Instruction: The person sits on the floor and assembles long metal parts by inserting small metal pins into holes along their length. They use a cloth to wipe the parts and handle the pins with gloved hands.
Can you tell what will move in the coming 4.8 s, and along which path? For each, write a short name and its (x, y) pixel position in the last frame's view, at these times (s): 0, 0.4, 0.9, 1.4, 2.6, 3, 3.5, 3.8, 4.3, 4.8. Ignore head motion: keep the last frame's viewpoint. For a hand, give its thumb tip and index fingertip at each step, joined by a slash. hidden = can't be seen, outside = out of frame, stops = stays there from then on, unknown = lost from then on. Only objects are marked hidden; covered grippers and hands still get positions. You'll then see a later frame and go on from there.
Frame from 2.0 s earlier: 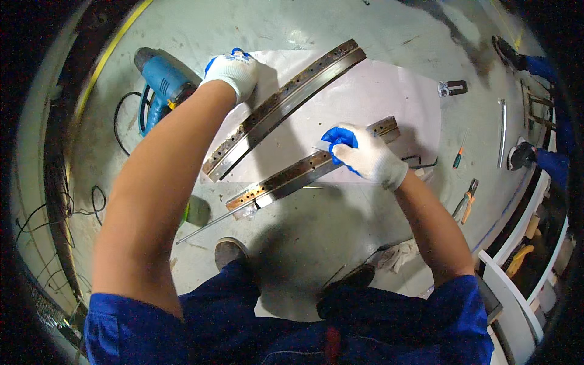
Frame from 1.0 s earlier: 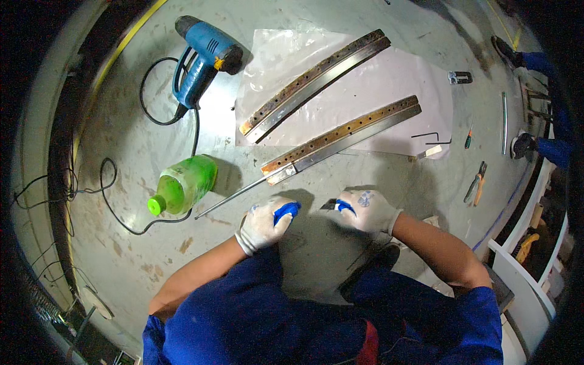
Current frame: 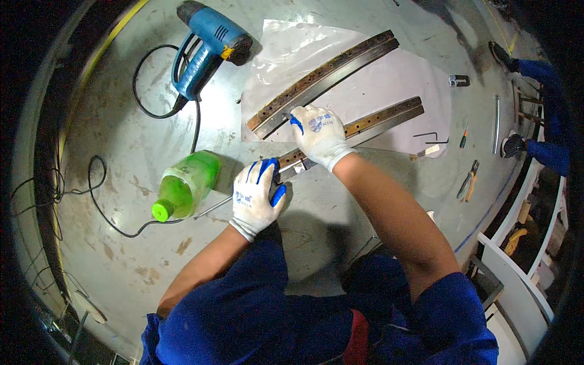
long rusty metal bar with holes: (356, 132) (356, 132) (356, 132) (356, 132) (356, 132) (356, 132) (356, 132) (356, 132) (370, 130) (394, 148)
thin metal rod with block end: (225, 201) (226, 199) (226, 199) (255, 176) (231, 149) (230, 148) (237, 142) (239, 133) (236, 148) (236, 148)
small flat steel blade: (287, 116) (272, 126) (304, 118) (367, 191) (375, 189) (375, 189) (374, 189) stops
left hand: (281, 191)/(272, 162) (284, 190)/(274, 162) (282, 191)/(273, 162) (264, 187)/(255, 159) (230, 158)/(230, 136) (229, 154)/(228, 136) (235, 149)/(232, 133) (236, 146)/(234, 130) (285, 179)/(274, 141) (306, 201)/(305, 186)
right hand: (296, 124)/(299, 118) (279, 133)/(284, 130) (314, 129)/(314, 118) (375, 200)/(375, 192) (382, 196)/(385, 190) (381, 196)/(385, 189) (380, 196)/(383, 189) (380, 194)/(382, 189) (377, 196)/(379, 189) (377, 193)/(378, 187)

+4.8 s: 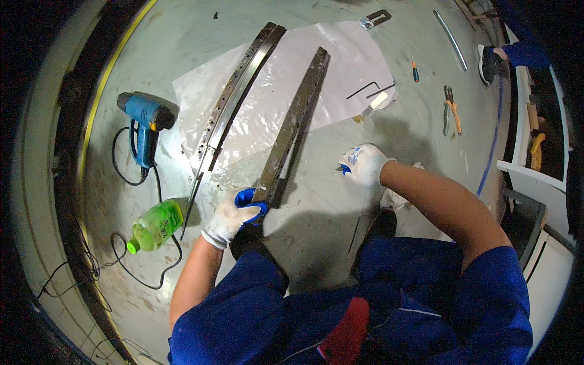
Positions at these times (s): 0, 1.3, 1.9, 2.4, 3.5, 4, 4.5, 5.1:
long rusty metal bar with holes: (292, 126) (293, 128) (295, 127) (291, 125) (284, 125) (284, 125) (277, 126) (277, 126)
left hand: (260, 208)/(261, 196) (256, 204)/(279, 202) (263, 208)/(279, 202) (265, 207)/(250, 189) (247, 199)/(232, 176) (246, 200)/(232, 176) (251, 198)/(236, 176) (259, 196)/(240, 177)

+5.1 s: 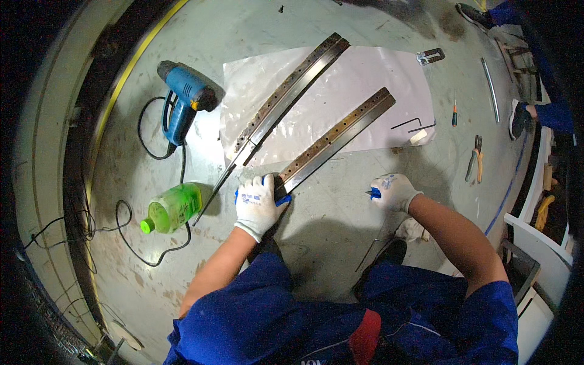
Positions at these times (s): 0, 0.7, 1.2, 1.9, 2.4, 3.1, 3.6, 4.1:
long rusty metal bar with holes: (330, 141) (327, 139) (327, 143) (325, 153) (328, 147) (323, 143) stops
small flat steel blade: (369, 193) (367, 190) (368, 192) (349, 151) (355, 169) (354, 188) stops
left hand: (285, 200)/(270, 177) (281, 202)/(266, 172) (289, 208)/(301, 207) (287, 221)/(300, 218) (278, 208)/(269, 185) (276, 200)/(262, 175) (283, 201)/(283, 196) (280, 203)/(282, 195)
right hand: (375, 199)/(377, 193) (373, 197)/(376, 192) (372, 199)/(375, 193) (355, 153)/(352, 159) (361, 173)/(364, 172) (359, 192)/(362, 188) stops

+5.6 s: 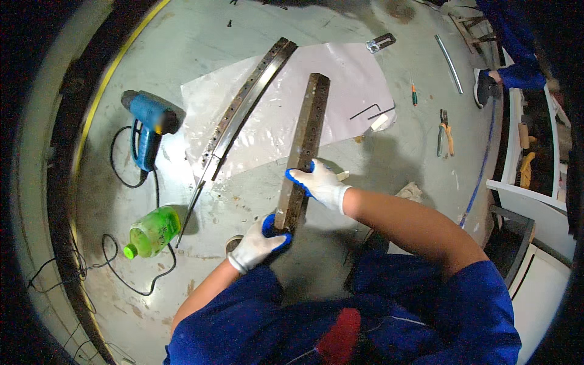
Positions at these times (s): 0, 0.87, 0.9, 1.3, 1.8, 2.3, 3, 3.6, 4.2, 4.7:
long rusty metal bar with holes: (305, 148) (286, 149) (290, 145) (302, 145) (300, 153) (304, 149) stops
stained white cloth: (407, 193) (407, 193) (407, 193) (407, 193) (407, 193) (407, 193) (389, 186) (381, 205) stops
left hand: (286, 237)/(281, 217) (259, 225)/(241, 202) (259, 224)/(240, 202) (263, 223)/(250, 205) (263, 222)/(245, 203) (197, 232)/(186, 216) (193, 219)/(188, 188) (270, 214)/(267, 178) (331, 357)/(292, 325) (266, 354)/(232, 337)
right hand: (290, 172)/(303, 166) (412, 163)/(418, 157) (412, 161)/(418, 154) (391, 148)/(393, 139) (386, 155)/(389, 144) (420, 162)/(422, 155) (364, 212)/(374, 189) (403, 149)/(409, 131) (364, 115)/(376, 95) (360, 127)/(372, 106)

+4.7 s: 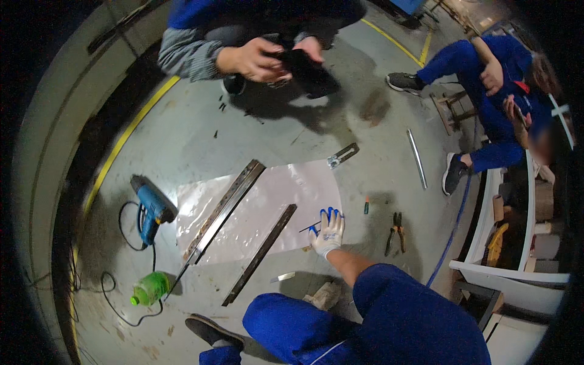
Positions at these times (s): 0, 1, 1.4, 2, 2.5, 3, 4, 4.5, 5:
thin metal rod with block end: hidden hidden hidden hidden hidden (168, 244) (227, 271) (265, 260) (348, 274)
stained white cloth: (323, 297) (323, 297) (323, 297) (323, 297) (323, 297) (323, 297) (323, 297) (329, 296) (305, 305)
left hand: outside (178, 361)/(163, 346) outside/(164, 350) (190, 345)/(179, 329) (172, 250)/(168, 245) (165, 254)/(161, 251) (235, 316)/(253, 315) (265, 299)/(284, 306) (320, 311)/(328, 318)
right hand: (312, 230)/(326, 210) (305, 228)/(317, 207) (310, 225)/(322, 206) (314, 224)/(324, 205) (314, 229)/(325, 209) (313, 230)/(324, 210) (315, 235)/(324, 210) (351, 282)/(355, 273) (346, 300)/(348, 292)

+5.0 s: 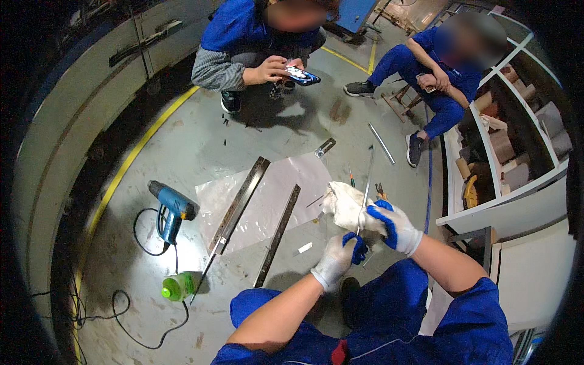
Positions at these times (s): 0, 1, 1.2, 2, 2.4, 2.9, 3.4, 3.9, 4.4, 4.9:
thin metal rod with block end: (365, 199) (307, 181) (317, 208) (317, 186) (318, 188) (314, 215) (290, 214) (304, 216) stops
stained white cloth: (349, 207) (291, 203) (312, 177) (301, 199) (307, 197) (317, 182) (353, 172) (326, 186) (333, 182) (337, 184)
left hand: (354, 238)/(362, 246) (302, 227)/(308, 232) (312, 241)/(314, 243) (305, 246)/(301, 236) (310, 237)/(318, 243) (304, 239)/(307, 239) (269, 239)/(271, 240) (277, 241)/(281, 242) (281, 241)/(285, 244) (285, 237)/(289, 243)
right hand: (372, 211)/(370, 209) (301, 186)/(298, 195) (325, 164)/(316, 175) (317, 188)/(312, 191) (318, 186)/(318, 191) (334, 174)/(329, 174) (362, 161)/(360, 166) (336, 182)/(330, 177) (346, 164)/(340, 169) (345, 178)/(340, 164)

